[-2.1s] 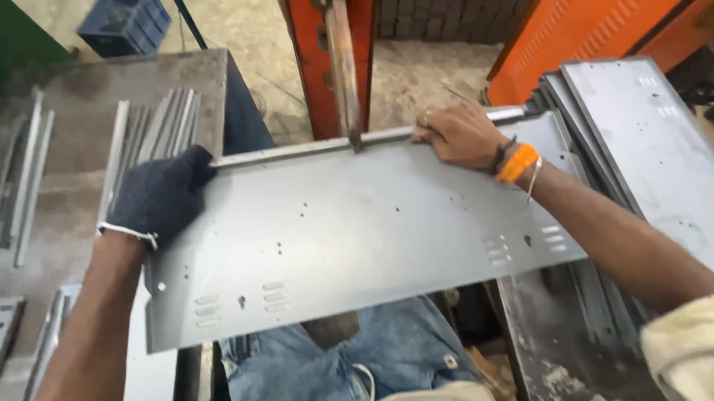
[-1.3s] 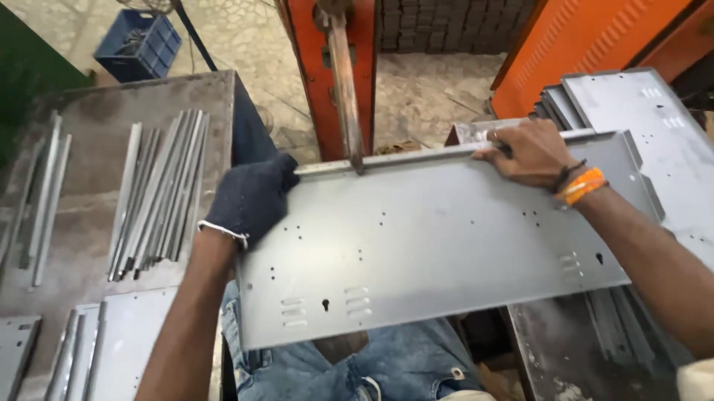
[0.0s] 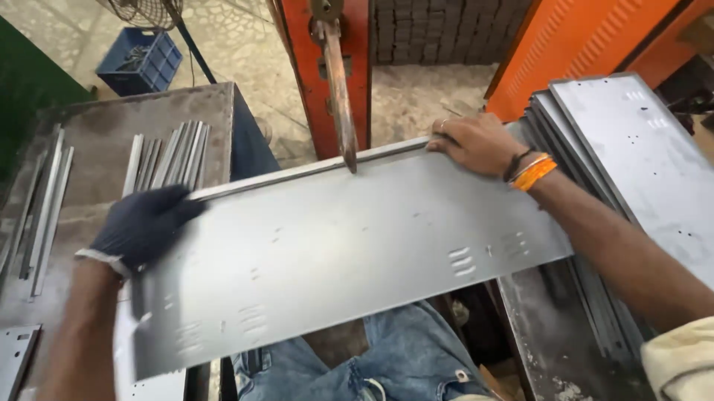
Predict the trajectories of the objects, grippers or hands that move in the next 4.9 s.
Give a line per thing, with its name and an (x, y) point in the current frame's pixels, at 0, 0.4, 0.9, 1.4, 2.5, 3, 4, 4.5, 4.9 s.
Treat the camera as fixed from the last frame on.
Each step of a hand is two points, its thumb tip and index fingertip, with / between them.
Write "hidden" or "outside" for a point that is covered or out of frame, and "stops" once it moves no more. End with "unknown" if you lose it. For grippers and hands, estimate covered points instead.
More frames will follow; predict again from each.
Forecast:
grey vented sheet-metal panel: (351, 251) (288, 265) (291, 272) (218, 288) (284, 385) (253, 389) (103, 366) stops
grey vented sheet-metal panel: (649, 167) (649, 167) (649, 167) (649, 167) (649, 167) (649, 167) (649, 167) (684, 210) (669, 192)
long metal guide bar: (346, 160) (292, 174) (296, 183) (229, 194) (264, 300) (423, 251) (395, 268) (616, 225) (635, 189)
thin metal strip: (346, 166) (292, 179) (296, 188) (229, 199) (264, 305) hidden hidden hidden hidden
left hand: (204, 205)/(191, 191) (288, 187)/(279, 168) (326, 182)/(315, 180) (257, 198)/(247, 188) (317, 295)/(301, 283) (252, 308)/(245, 305) (410, 275)/(424, 279) (498, 274)/(500, 264) (513, 282)/(515, 278)
right hand: (427, 147)/(440, 148) (376, 159)/(389, 159) (385, 168)/(398, 168) (399, 154)/(389, 149) (338, 285)/(326, 255) (457, 260)/(469, 241) (467, 313)/(474, 308) (608, 226)/(633, 221) (627, 210)/(643, 209)

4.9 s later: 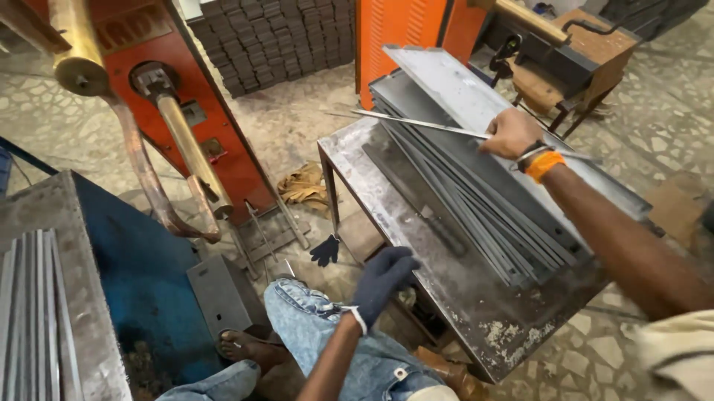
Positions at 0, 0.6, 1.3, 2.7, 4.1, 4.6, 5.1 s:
grey vented sheet-metal panel: (496, 128) (464, 192) (235, 265) (221, 248) (230, 246) (234, 250) (222, 250)
long metal guide bar: (474, 135) (438, 102) (285, 142) (213, 166) (209, 168) (190, 178) (185, 174)
thin metal strip: hidden hidden hidden hidden (58, 372) (105, 300) (177, 192)
left hand: (408, 259)/(413, 252) (425, 209)/(420, 195) (196, 341)/(195, 314) outside (97, 400)/(93, 399) unknown
right hand: (476, 154)/(487, 149) (473, 149)/(472, 158) (318, 203)/(321, 201) (233, 160)/(244, 153) (240, 163)/(246, 158) (215, 156)/(228, 151) (213, 167)/(215, 157)

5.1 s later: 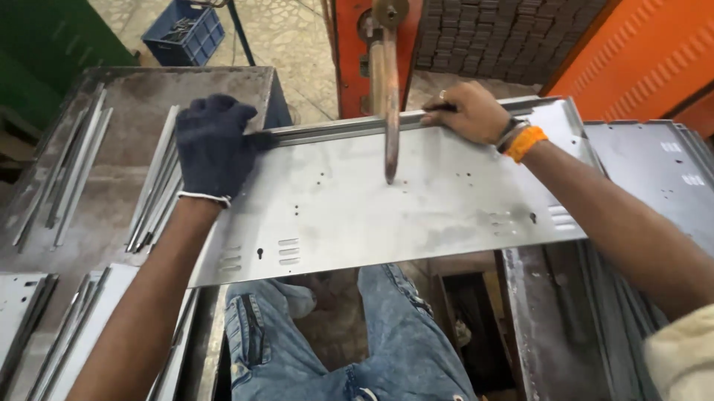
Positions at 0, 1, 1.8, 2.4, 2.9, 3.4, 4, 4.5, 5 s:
grey vented sheet-metal panel: (390, 195) (376, 189) (397, 240) (437, 244) (477, 248) (555, 252) (473, 250) (356, 256) (330, 259)
long metal guide bar: (396, 116) (386, 119) (401, 157) (451, 159) (474, 168) (534, 166) (472, 162) (366, 165) (332, 172)
thin metal strip: (390, 128) (381, 127) (400, 163) (450, 165) (474, 175) (541, 174) (471, 168) (365, 171) (331, 178)
left hand: (264, 135)/(251, 123) (241, 133)/(248, 125) (252, 176)/(252, 170) (294, 170)/(299, 157) (326, 177)/(328, 167) (371, 132)/(373, 106) (339, 178)/(326, 156) (259, 172)/(249, 135) (368, 177)/(356, 172)
right hand: (424, 123)/(425, 115) (431, 120)/(429, 112) (448, 163)/(458, 162) (482, 165)/(498, 161) (499, 179)/(521, 168) (565, 174)/(602, 184) (503, 170)/(531, 166) (432, 169)/(450, 170) (413, 170)/(426, 172)

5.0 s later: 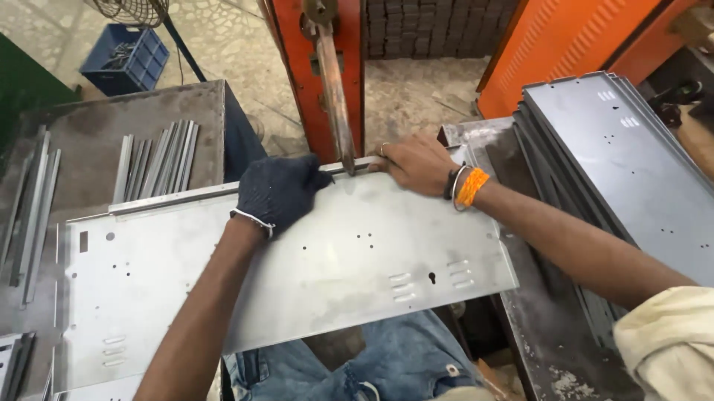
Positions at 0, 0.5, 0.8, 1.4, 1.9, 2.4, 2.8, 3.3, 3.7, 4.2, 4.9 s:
grey vented sheet-metal panel: (290, 267) (217, 278) (211, 297) (287, 352) (267, 374) outside (121, 369) stops
grey vented sheet-metal panel: (636, 178) (636, 178) (636, 178) (636, 178) (636, 178) (636, 178) (636, 178) (676, 205) (635, 220) (522, 195) (336, 206)
long metal guide bar: (290, 178) (218, 184) (218, 205) (274, 280) (408, 249) (322, 271) (341, 236) (625, 214) (599, 173) (560, 114) (511, 137)
thin metal strip: (290, 184) (218, 189) (218, 210) hidden hidden hidden hidden hidden hidden hidden hidden
left hand: (326, 177)/(314, 174) (262, 186)/(247, 181) (256, 204)/(244, 192) (315, 266)/(299, 267) (247, 310)/(239, 296) outside (335, 237)/(347, 241) (498, 225)/(502, 223) (570, 222)/(572, 221) (469, 214)/(465, 197) (265, 192)/(234, 165)
right hand: (371, 162)/(384, 162) (379, 157)/(380, 149) (401, 171)/(392, 167) (362, 263)/(352, 234) (451, 250)/(460, 229) (397, 277)/(400, 271) (409, 269)/(415, 254) (590, 201)/(614, 199) (569, 186)/(577, 189) (565, 173)/(572, 187) (524, 143)/(530, 136)

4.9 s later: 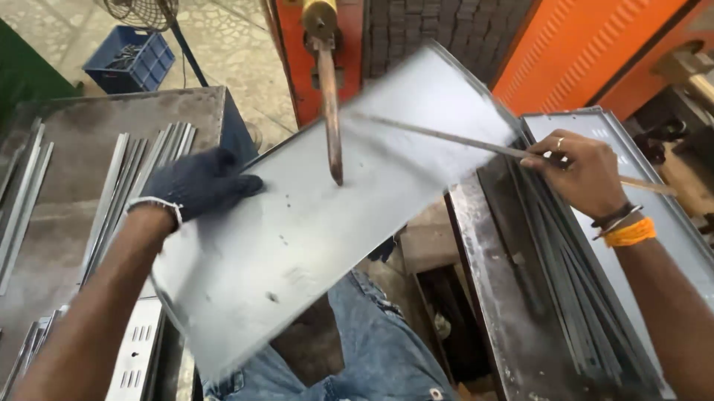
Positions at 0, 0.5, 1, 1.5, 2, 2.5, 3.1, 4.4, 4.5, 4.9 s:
grey vented sheet-metal panel: (329, 206) (348, 187) (324, 187) (307, 182) (321, 189) (343, 194) (335, 180) (341, 226) (344, 229) (361, 229)
long metal guide bar: (508, 151) (369, 125) (383, 129) (370, 121) (370, 129) (360, 118) (341, 118) (353, 154) (357, 154) (376, 152)
thin metal strip: hidden hidden hidden (190, 192) (168, 202) (228, 176) (337, 128) (353, 159) (357, 159) (376, 158)
left hand: (261, 188)/(234, 160) (248, 142)/(249, 129) (150, 202)/(140, 194) (189, 238)/(182, 242) (155, 260)/(156, 255) unknown
right hand: (521, 159)/(527, 152) (393, 132)/(408, 113) (421, 145)/(426, 142) (422, 149)/(432, 149) (402, 135)/(405, 132) (380, 114)/(383, 110) (380, 122)/(383, 115) (391, 154)/(405, 152) (393, 156)/(406, 152) (393, 161)/(406, 152)

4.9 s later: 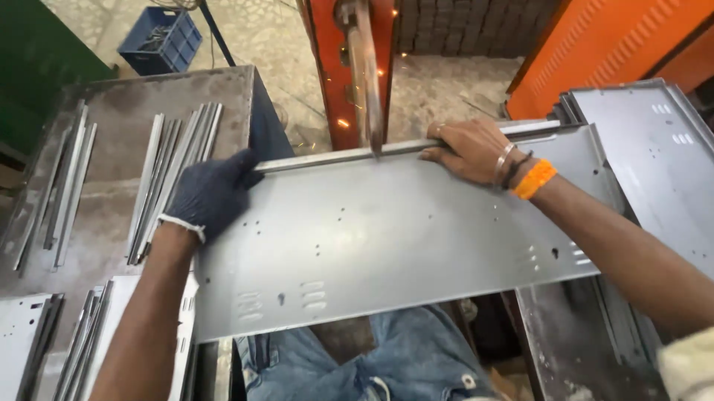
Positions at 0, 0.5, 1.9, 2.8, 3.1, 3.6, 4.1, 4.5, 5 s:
grey vented sheet-metal panel: (407, 232) (457, 238) (347, 248) (316, 256) (246, 275) (246, 280) (299, 312) (306, 315) (300, 323)
long metal guide bar: (407, 145) (454, 157) (353, 156) (319, 164) (248, 182) (256, 190) (307, 242) (315, 245) (409, 220)
thin metal strip: (407, 150) (454, 163) (352, 161) (319, 170) (248, 188) (256, 196) hidden hidden hidden
left hand: (256, 177)/(253, 166) (312, 174)/(307, 169) (206, 196)/(197, 179) (350, 171)/(330, 172) (305, 179)/(281, 181) (293, 193)/(267, 195) (346, 246)/(317, 250) (347, 257)/(321, 248) (323, 261)/(305, 249)
right hand: (425, 154)/(437, 143) (463, 159)/(482, 158) (439, 145)/(449, 139) (406, 155)/(417, 153) (414, 157)/(410, 151) (420, 157)/(399, 136) (381, 253)/(377, 217) (371, 230)/(369, 215) (448, 219)/(446, 206)

